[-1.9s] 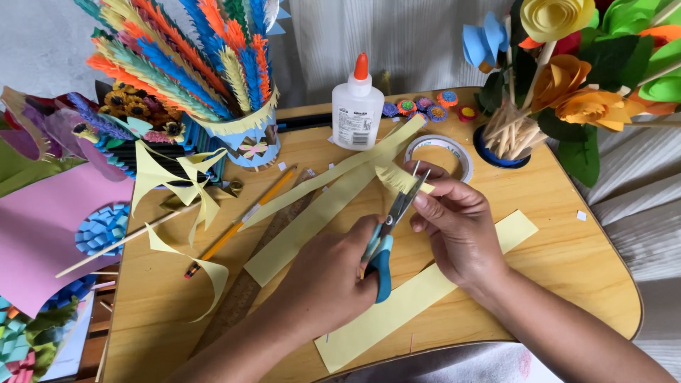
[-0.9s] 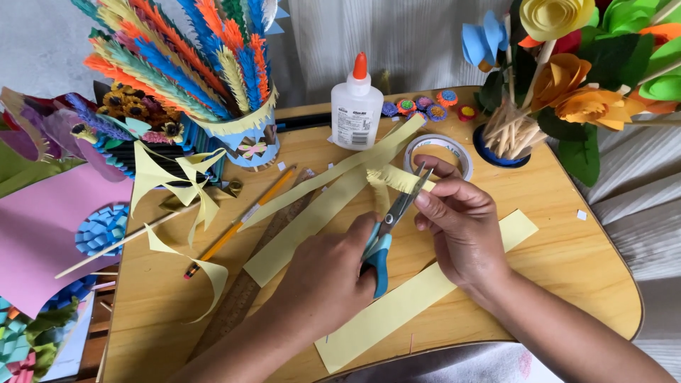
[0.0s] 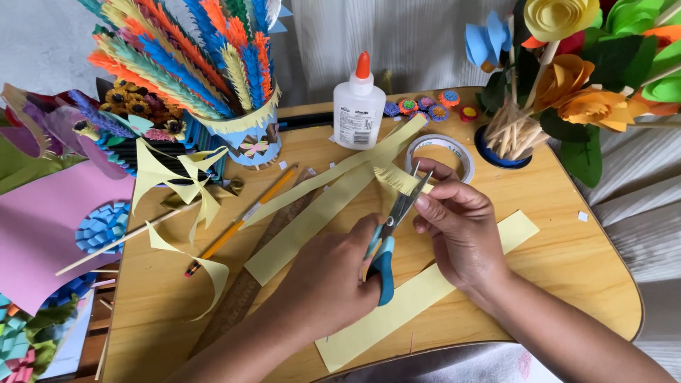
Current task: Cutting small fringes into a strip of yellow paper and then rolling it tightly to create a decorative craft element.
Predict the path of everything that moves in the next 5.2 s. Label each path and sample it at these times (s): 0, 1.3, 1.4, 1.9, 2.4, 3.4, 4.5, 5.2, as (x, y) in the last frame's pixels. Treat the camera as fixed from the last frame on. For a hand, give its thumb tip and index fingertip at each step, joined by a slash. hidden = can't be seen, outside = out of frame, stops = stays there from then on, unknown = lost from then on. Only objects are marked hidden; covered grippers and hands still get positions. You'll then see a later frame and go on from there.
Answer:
blue-handled scissors: (387, 229) (370, 242) (368, 243) (369, 244) (371, 243) (367, 244) stops
fringed yellow paper strip: (390, 178) (387, 193) stops
left hand: (368, 272)/(381, 233) (335, 284)/(348, 256) (337, 284)/(343, 258) (348, 285)/(342, 268) (346, 285)/(338, 274) (334, 282)/(350, 261) stops
right hand: (419, 202)/(430, 194) (417, 222)/(405, 203) (419, 220)/(408, 203) (413, 219)/(404, 205) (411, 216)/(401, 199) (410, 221)/(401, 201) stops

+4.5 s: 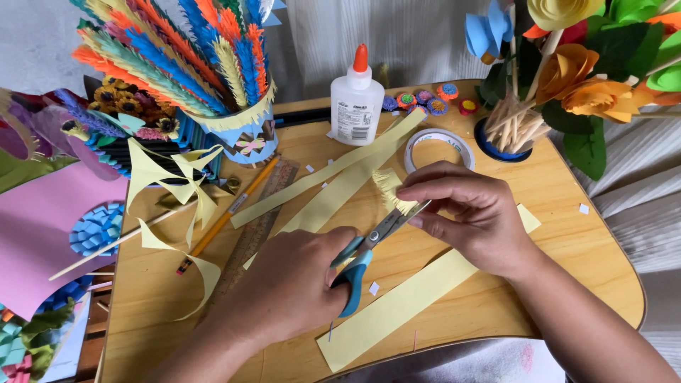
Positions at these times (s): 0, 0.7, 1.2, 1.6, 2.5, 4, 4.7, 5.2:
left hand: (340, 282)/(352, 259) (337, 285)/(351, 259) (336, 281)/(348, 259) (333, 280)/(339, 267) (337, 282)/(339, 270) (334, 285)/(352, 255) (337, 286)/(345, 266) (338, 284)/(340, 271)

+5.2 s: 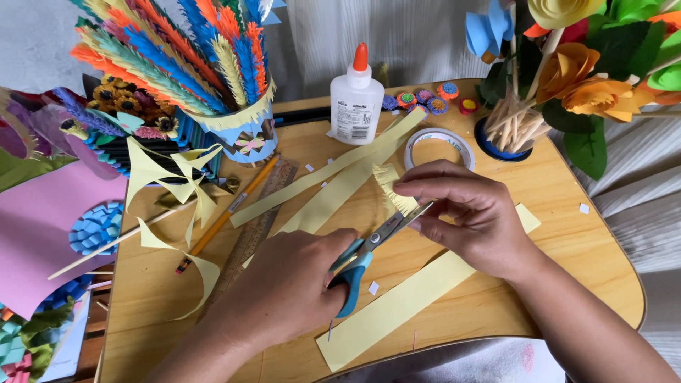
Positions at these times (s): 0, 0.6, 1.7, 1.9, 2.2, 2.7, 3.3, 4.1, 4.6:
blue-handled scissors: (369, 244) (367, 246) (377, 291) stops
fringed yellow paper strip: (387, 183) (390, 183) (390, 201) (388, 201) (384, 201) (396, 172) (424, 166) (417, 170) (421, 171)
left hand: (338, 282)/(340, 270) (335, 288)/(356, 247) (337, 317)/(332, 320) (325, 310)/(328, 320) (353, 307)/(344, 301) (401, 200)/(420, 140) (413, 169)/(422, 158) (418, 174)/(418, 168) (420, 177)/(420, 173)
right hand: (411, 221)/(400, 191) (461, 209)/(413, 183) (433, 183)/(429, 167) (430, 182)/(424, 168) (424, 184)/(417, 168) (431, 183)/(429, 165) (448, 168)/(434, 158) (430, 184)/(430, 171) (429, 181)/(438, 169)

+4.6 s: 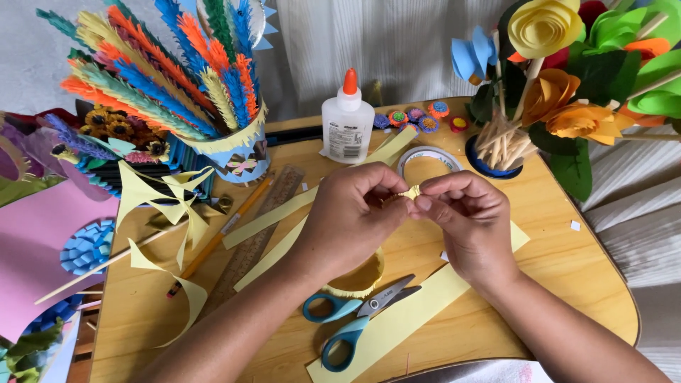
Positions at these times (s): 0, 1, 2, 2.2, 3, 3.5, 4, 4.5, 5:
fringed yellow paper strip: (410, 194) (408, 203) (405, 211) stops
right hand: (418, 203)/(427, 191) (407, 207)/(417, 196) stops

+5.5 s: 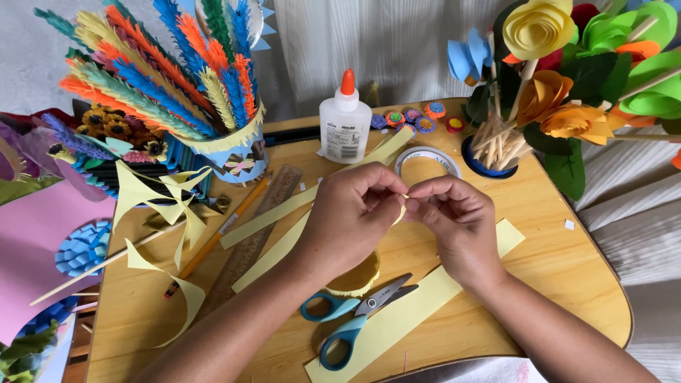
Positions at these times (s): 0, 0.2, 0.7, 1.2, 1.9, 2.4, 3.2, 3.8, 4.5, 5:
fringed yellow paper strip: (402, 210) (402, 209) (402, 210) (401, 210) (402, 208) (402, 209) (402, 210) (395, 198) (418, 231) (398, 256)
left hand: (397, 198)/(409, 191) (397, 199)/(409, 191) (396, 196)/(409, 193) (397, 199)/(407, 193) (396, 199)/(406, 192) (396, 200)/(409, 195) (394, 198)/(409, 197) (392, 180)/(403, 174) (339, 131)/(339, 124) (399, 189)/(409, 179)
right hand: (409, 205)/(411, 194) (410, 205)/(410, 195) (408, 207)/(410, 198) (408, 208)/(409, 197) (410, 206)/(412, 196) (410, 206)/(414, 196) (410, 204)/(413, 196) (386, 229)/(384, 220) (497, 285)/(391, 271) (412, 191)/(414, 174)

